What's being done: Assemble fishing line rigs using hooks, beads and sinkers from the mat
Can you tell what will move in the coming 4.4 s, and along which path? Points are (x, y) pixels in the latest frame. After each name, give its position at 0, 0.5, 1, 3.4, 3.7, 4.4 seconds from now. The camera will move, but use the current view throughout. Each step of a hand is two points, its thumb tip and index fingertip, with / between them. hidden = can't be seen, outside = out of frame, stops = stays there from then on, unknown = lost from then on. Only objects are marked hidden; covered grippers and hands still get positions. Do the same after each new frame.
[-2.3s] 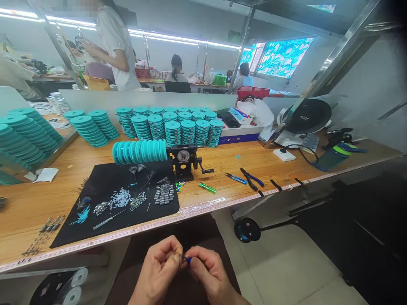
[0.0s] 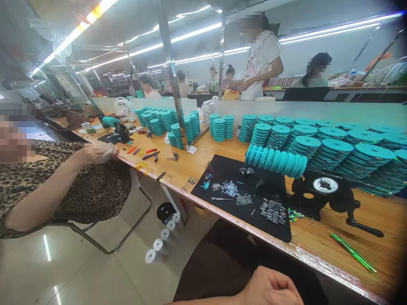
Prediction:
green pen-shaped tool: (354, 252) (354, 252) (354, 252) (354, 252) (366, 261) (346, 300)
left hand: (295, 300)/(293, 304) (301, 293)/(286, 299) unknown

